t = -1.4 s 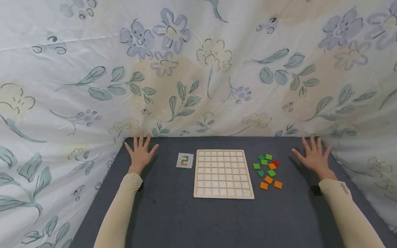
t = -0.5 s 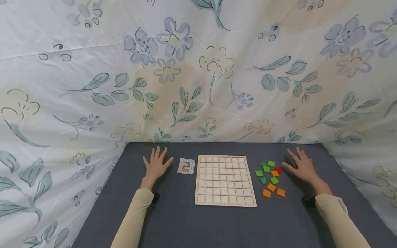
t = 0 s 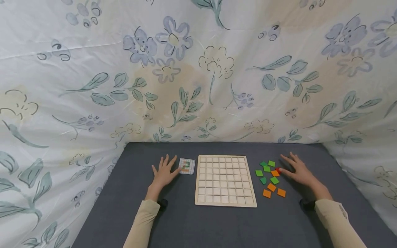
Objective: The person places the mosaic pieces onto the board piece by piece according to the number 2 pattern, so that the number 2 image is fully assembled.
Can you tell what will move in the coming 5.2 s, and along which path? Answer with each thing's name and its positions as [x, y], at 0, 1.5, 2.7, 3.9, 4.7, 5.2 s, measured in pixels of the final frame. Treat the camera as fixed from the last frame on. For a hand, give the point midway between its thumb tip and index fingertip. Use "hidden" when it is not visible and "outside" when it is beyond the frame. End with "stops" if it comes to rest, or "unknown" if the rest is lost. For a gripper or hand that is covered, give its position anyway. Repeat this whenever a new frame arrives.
orange square tile: [275, 173] [275, 173] [266, 167] [244, 163] [233, 163] [227, 164]
left hand: [179, 163] [198, 184] [199, 189] [199, 188] unknown
right hand: [283, 163] [278, 175] [270, 169] [247, 165] [236, 164] [230, 165]

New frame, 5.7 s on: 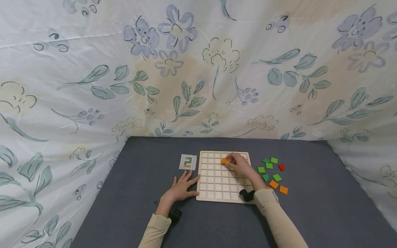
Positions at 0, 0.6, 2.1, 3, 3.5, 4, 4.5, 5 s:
right hand: [227, 162] [221, 161] [220, 161] [231, 161] [243, 160] [255, 158] [265, 158] [274, 158]

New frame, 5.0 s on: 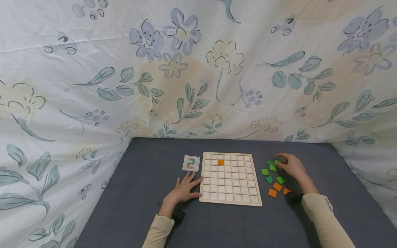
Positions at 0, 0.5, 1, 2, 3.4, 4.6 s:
light green square tile: [277, 163] [278, 163] [278, 162] [273, 160] [248, 158] [231, 162]
right hand: [277, 160] [283, 163] [283, 165] [279, 162] [252, 160] [234, 163]

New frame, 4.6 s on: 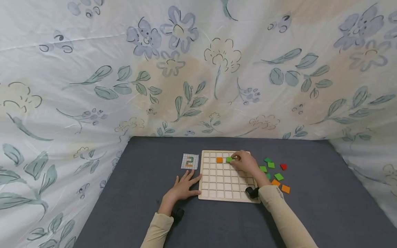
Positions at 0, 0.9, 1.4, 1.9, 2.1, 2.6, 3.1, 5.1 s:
right hand: [232, 161] [229, 161] [229, 161] [233, 160] [236, 159] [245, 158] [253, 157] [266, 159]

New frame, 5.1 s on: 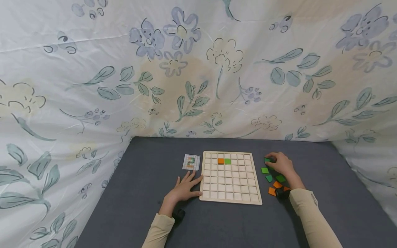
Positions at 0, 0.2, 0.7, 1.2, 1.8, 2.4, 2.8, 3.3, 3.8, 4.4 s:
dark green quarter-circle tile: [267, 161] [267, 160] [267, 158] [266, 158] [265, 158] [266, 158] [263, 158] [256, 156] [249, 157] [242, 158]
right hand: [268, 161] [267, 160] [269, 160] [270, 161] [269, 160] [269, 160] [266, 159] [259, 158] [251, 159] [244, 160]

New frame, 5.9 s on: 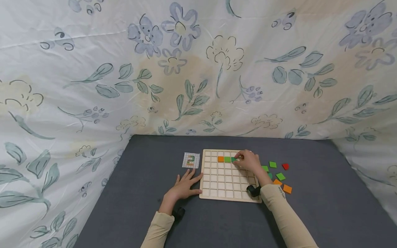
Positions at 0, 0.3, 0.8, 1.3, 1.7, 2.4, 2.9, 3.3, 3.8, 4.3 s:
right hand: [236, 162] [236, 162] [239, 162] [246, 161] [253, 161] [262, 161] [269, 163] [274, 164] stops

